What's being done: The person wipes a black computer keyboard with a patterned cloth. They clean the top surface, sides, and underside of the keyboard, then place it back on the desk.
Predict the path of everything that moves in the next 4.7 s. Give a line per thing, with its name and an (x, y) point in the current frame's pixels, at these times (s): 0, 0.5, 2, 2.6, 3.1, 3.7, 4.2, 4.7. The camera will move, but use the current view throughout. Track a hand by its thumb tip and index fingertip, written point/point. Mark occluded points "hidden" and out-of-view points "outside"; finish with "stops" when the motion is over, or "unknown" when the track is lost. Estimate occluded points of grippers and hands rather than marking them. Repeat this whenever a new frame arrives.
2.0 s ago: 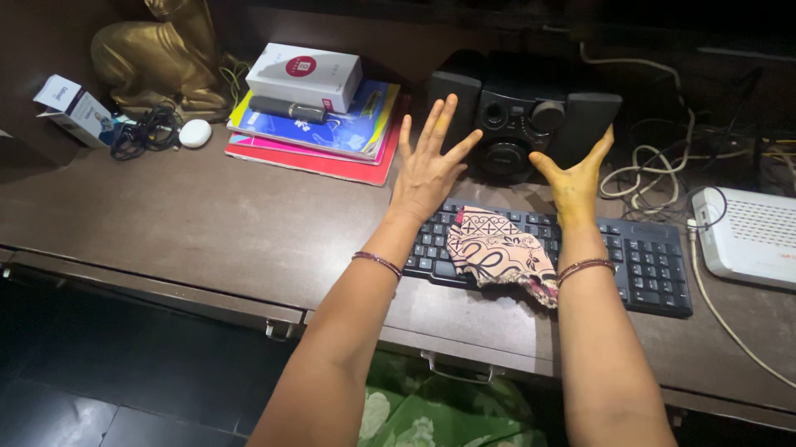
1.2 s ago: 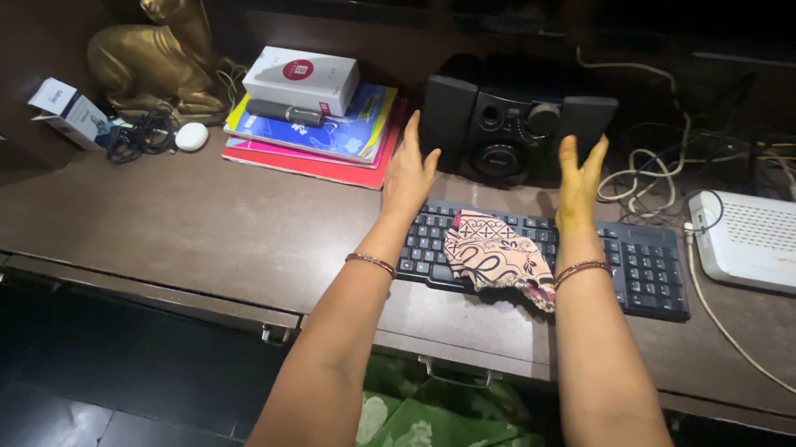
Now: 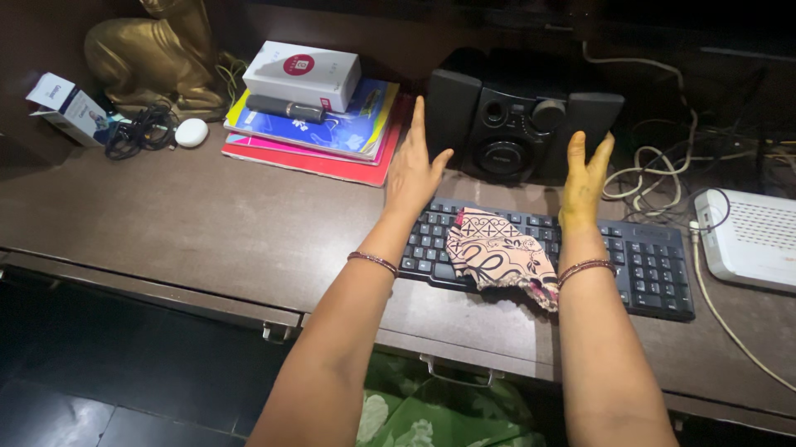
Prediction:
left hand: (450, 155)/(415, 101) (453, 156)/(420, 106) (460, 163)/(451, 100) (463, 156)/(410, 90) (436, 146)/(417, 115) (448, 137)/(417, 102) (452, 135)/(419, 103) (467, 152)/(414, 88)
right hand: (580, 136)/(604, 127) (595, 136)/(606, 129) (535, 149)/(609, 107) (533, 148)/(609, 107) (568, 132)/(604, 118) (574, 132)/(604, 117) (562, 132)/(605, 124) (544, 140)/(602, 114)

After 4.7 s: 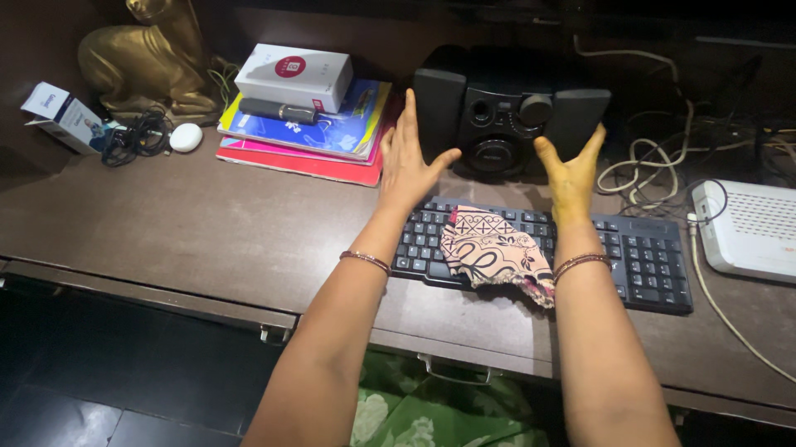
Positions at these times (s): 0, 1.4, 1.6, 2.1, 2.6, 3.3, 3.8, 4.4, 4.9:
left hand: (459, 154)/(404, 91) (455, 157)/(398, 94) (455, 156)/(399, 94) (456, 154)/(400, 94) (456, 157)/(399, 93) (455, 158)/(399, 89) (454, 156)/(395, 92) (445, 154)/(409, 112) (453, 157)/(410, 111)
right hand: (536, 141)/(593, 114) (523, 155)/(588, 118) (524, 155)/(584, 120) (525, 153)/(586, 117) (523, 156)/(590, 120) (529, 151)/(589, 122) (524, 152)/(590, 120) (524, 155)/(581, 118) (525, 156)/(578, 120)

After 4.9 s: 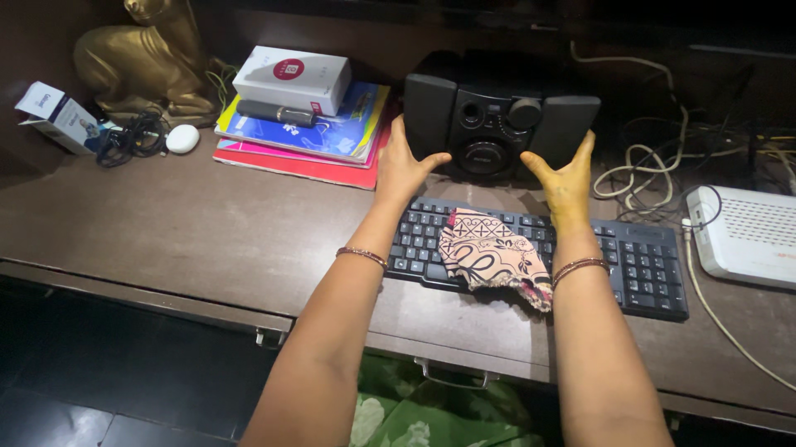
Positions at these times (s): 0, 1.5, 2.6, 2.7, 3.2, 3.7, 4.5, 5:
pink patterned cloth: (493, 255) (480, 250) (548, 148) (555, 188) (556, 122) (563, 105) (438, 130) (428, 83)
left hand: (450, 157)/(407, 112) (434, 252)/(424, 220) (426, 250)/(420, 222) (428, 249)/(423, 222) (444, 239)/(441, 203) (440, 237)/(436, 210) (435, 234)/(431, 209) (434, 234)/(430, 208)
right hand: (522, 156)/(574, 121) (497, 291)/(482, 266) (553, 186)/(541, 161) (559, 211)/(552, 188) (568, 170)/(561, 143) (585, 154)/(578, 121) (450, 164)/(423, 140) (440, 130)/(422, 97)

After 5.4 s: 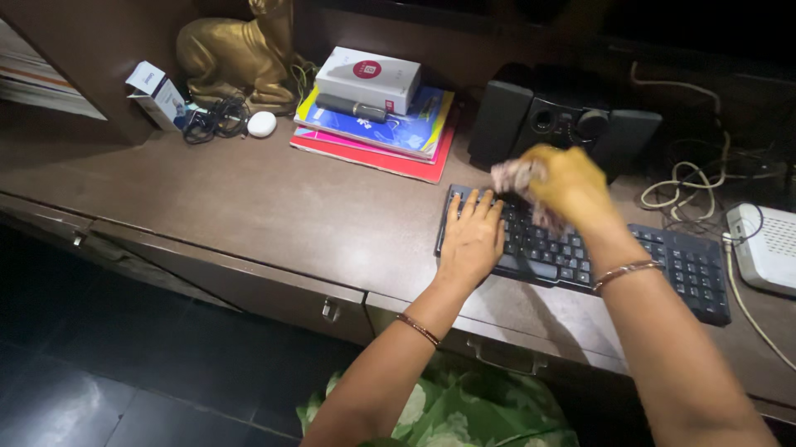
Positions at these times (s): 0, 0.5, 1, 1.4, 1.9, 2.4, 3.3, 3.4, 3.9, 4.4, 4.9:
pink patterned cloth: (520, 184) (496, 173) (500, 188) (503, 167) (499, 150) (492, 142) (542, 118) (530, 147) (578, 154) (619, 195) (686, 141)
left hand: (499, 223)/(498, 200) (496, 237)/(495, 208) (499, 230)/(498, 209) (498, 229)/(498, 208) (498, 229)/(494, 209) (500, 225)/(494, 212) (501, 225)/(498, 204) (500, 225)/(498, 203) (501, 225)/(500, 205) (530, 207)/(541, 170) (567, 126)/(622, 94)
right hand: (530, 186)/(526, 164) (504, 174)/(510, 133) (509, 183)/(510, 162) (518, 167)/(517, 141) (515, 148)/(515, 123) (508, 141)/(508, 118) (558, 126)/(570, 107) (543, 152)/(553, 132) (594, 164)/(603, 142) (640, 196)/(646, 174) (705, 154)/(715, 124)

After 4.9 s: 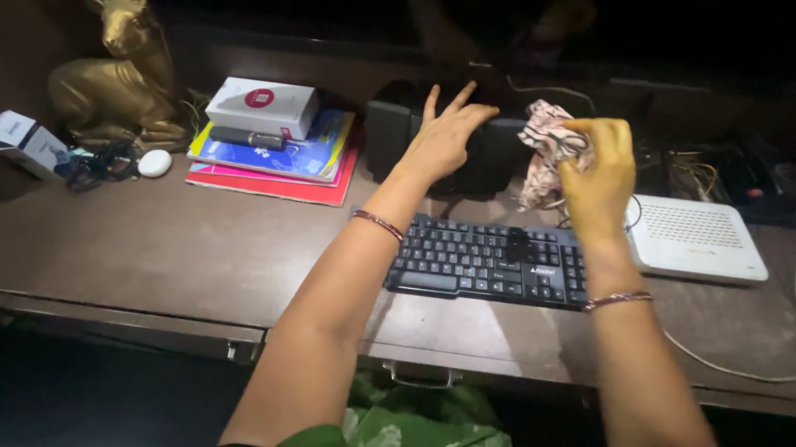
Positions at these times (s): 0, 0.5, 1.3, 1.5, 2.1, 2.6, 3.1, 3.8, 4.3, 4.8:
pink patterned cloth: (550, 147) (507, 197) (504, 144) (486, 184) (499, 180) (511, 153) (505, 135) (461, 137) (408, 156) (375, 185)
left hand: (454, 139)/(496, 104) (464, 135)/(499, 107) (465, 140)/(497, 111) (461, 140)/(497, 110) (460, 144)/(497, 110) (458, 151)/(497, 111) (416, 164)/(438, 105) (383, 217)/(375, 178) (378, 216)/(365, 178) (362, 206)/(342, 176)
right hand: (568, 158)/(569, 129) (514, 194)/(504, 171) (520, 173)/(507, 147) (490, 201)/(477, 189) (507, 198)/(501, 177) (518, 166)/(523, 149) (520, 148)/(515, 121) (478, 158)/(468, 138) (420, 199)/(401, 181) (392, 196)/(370, 188)

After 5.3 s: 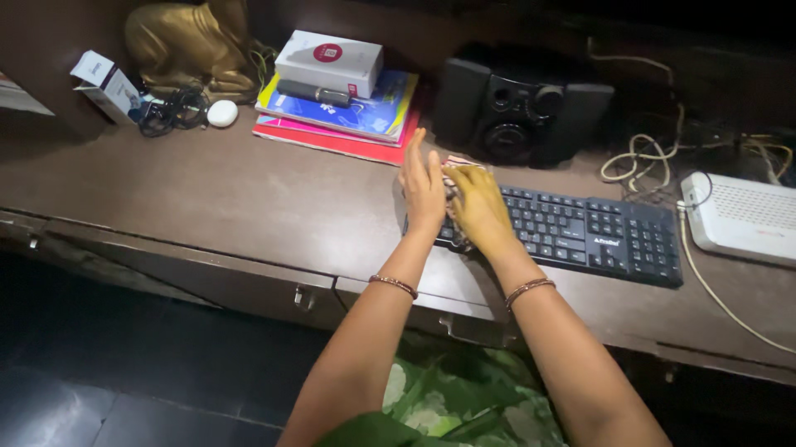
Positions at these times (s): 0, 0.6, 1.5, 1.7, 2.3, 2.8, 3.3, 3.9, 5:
pink patterned cloth: (456, 180) (608, 214) (530, 205) (605, 213) (488, 204) (556, 198) (461, 198) (609, 221) (629, 236)
left hand: (432, 155)/(419, 132) (434, 156)/(422, 133) (435, 155)/(429, 135) (436, 155)/(430, 136) (432, 154)/(428, 137) (434, 156)/(432, 139) (438, 154)/(438, 139) (438, 154)/(439, 140) (467, 205)/(454, 170)
right hand: (455, 200)/(449, 171) (625, 221)/(620, 192) (549, 242)/(536, 211) (617, 235)/(612, 207) (446, 210)/(440, 181) (558, 222)/(560, 189) (462, 226)/(454, 198) (637, 242)/(614, 221) (632, 230)/(634, 212)

